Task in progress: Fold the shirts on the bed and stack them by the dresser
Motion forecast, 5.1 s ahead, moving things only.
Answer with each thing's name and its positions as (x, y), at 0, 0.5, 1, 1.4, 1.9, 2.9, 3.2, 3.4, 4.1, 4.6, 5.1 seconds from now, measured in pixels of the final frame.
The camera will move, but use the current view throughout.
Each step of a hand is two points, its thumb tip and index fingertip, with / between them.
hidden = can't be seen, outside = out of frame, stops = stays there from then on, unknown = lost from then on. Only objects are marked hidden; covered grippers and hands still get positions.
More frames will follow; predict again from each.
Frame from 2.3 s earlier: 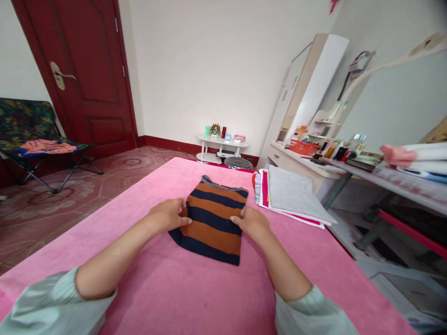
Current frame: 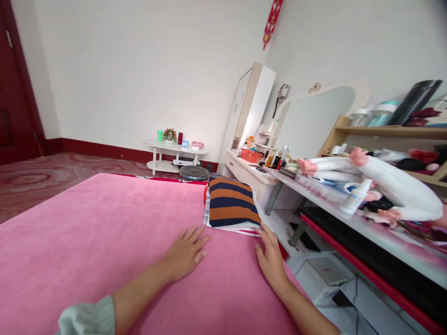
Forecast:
left hand: (207, 253)/(211, 239) (202, 282)/(203, 254) stops
right hand: (259, 247)/(254, 230) (208, 270)/(202, 254) (210, 267)/(203, 257) (211, 267)/(204, 257) (210, 265)/(204, 256) (210, 267)/(205, 256) (210, 262)/(203, 260) (221, 207)/(219, 210) (238, 195)/(238, 197) (238, 187)/(241, 183) (234, 192)/(239, 188)

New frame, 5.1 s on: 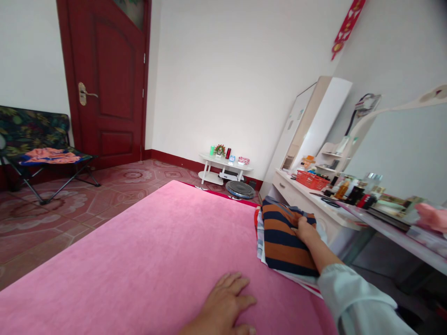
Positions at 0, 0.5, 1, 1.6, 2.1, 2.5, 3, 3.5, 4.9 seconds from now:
brown and navy striped shirt: (285, 238) (281, 237) (230, 197) (227, 255) (200, 261) (199, 266) (207, 260) (208, 235) (143, 237)
left hand: outside/(259, 300) outside/(259, 303) (155, 200)/(159, 190) (200, 281)/(204, 254) unknown
right hand: (293, 226)/(299, 221) (284, 217)/(284, 218) (220, 222)/(224, 228) outside outside (216, 270)/(210, 243) (261, 228)/(261, 227) (257, 232)/(258, 234) (216, 269)/(222, 230)

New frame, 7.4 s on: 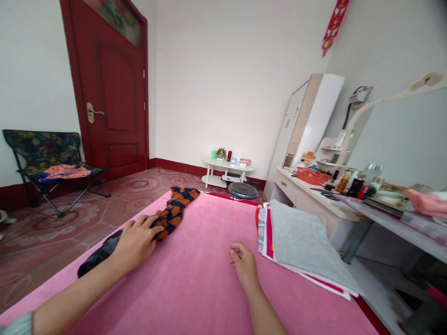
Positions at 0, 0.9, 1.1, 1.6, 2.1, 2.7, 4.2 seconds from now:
brown and navy striped shirt: (162, 221) (142, 243) stops
light gray shirt: (304, 241) (304, 241) (296, 235) (298, 234) (233, 243) (216, 257) (229, 251)
right hand: (233, 250)/(230, 246) (302, 243)/(314, 243) (306, 243)/(309, 248) (307, 234)/(310, 238) (210, 283)/(212, 283) (251, 245)/(251, 246) (248, 237)/(242, 230)

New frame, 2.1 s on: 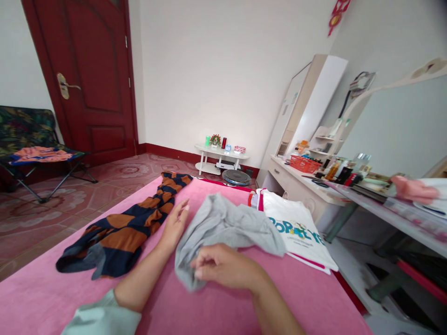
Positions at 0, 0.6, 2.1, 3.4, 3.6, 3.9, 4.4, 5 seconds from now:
light gray shirt: (225, 228) (207, 241) (220, 236) (228, 251) (225, 201) (175, 175) (172, 200) (151, 205)
left hand: (190, 208)/(191, 200) (186, 224)/(188, 224) (220, 234)/(220, 193) (224, 230)/(229, 228) (193, 156)/(196, 151) (149, 165)/(151, 163) (145, 216)/(154, 210) (194, 220)/(182, 213)
right hand: (200, 266)/(203, 265) (242, 229)/(243, 230) (240, 222)/(234, 215) (258, 206)/(253, 206) (273, 200)/(269, 201) (280, 212)/(280, 208) (283, 229)/(286, 226) (294, 228)/(291, 228)

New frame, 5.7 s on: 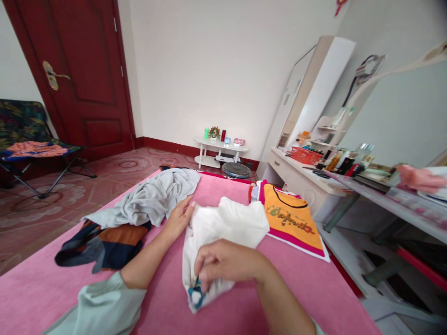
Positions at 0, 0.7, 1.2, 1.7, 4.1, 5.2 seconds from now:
white Popeye print T-shirt: (220, 234) (212, 249) (203, 217) hidden (195, 276) (121, 211)
left hand: (195, 203)/(195, 196) (185, 189)/(185, 190) (148, 170)/(148, 168) (217, 235)/(220, 220) unknown
right hand: (203, 260)/(202, 258) (250, 233)/(248, 233) (307, 200)/(306, 202) (327, 198)/(330, 199) (240, 225)/(244, 218) (256, 214)/(254, 208)

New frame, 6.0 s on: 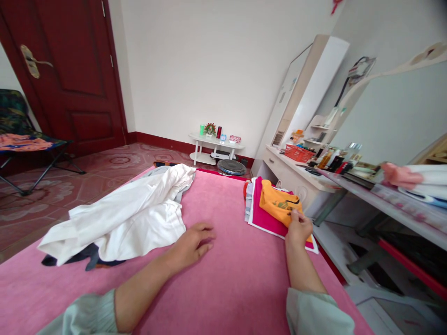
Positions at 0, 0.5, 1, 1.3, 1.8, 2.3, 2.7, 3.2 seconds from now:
orange shirt with black trim: (281, 204) (219, 237) (229, 234) (227, 234) (230, 213) (206, 219) (213, 244) (189, 216)
left hand: (210, 245)/(218, 238) (193, 211)/(195, 202) (219, 250)/(231, 238) (217, 249)/(227, 232) (178, 197)/(178, 195) (147, 175)/(150, 176) (214, 273)/(222, 226) (158, 183)/(161, 170)
right hand: (295, 209)/(294, 214) (233, 213)/(233, 217) (237, 230)/(237, 221) (239, 210)/(241, 217) (291, 195)/(288, 195) (326, 188)/(320, 186) (270, 191)/(271, 186) (251, 203)/(255, 199)

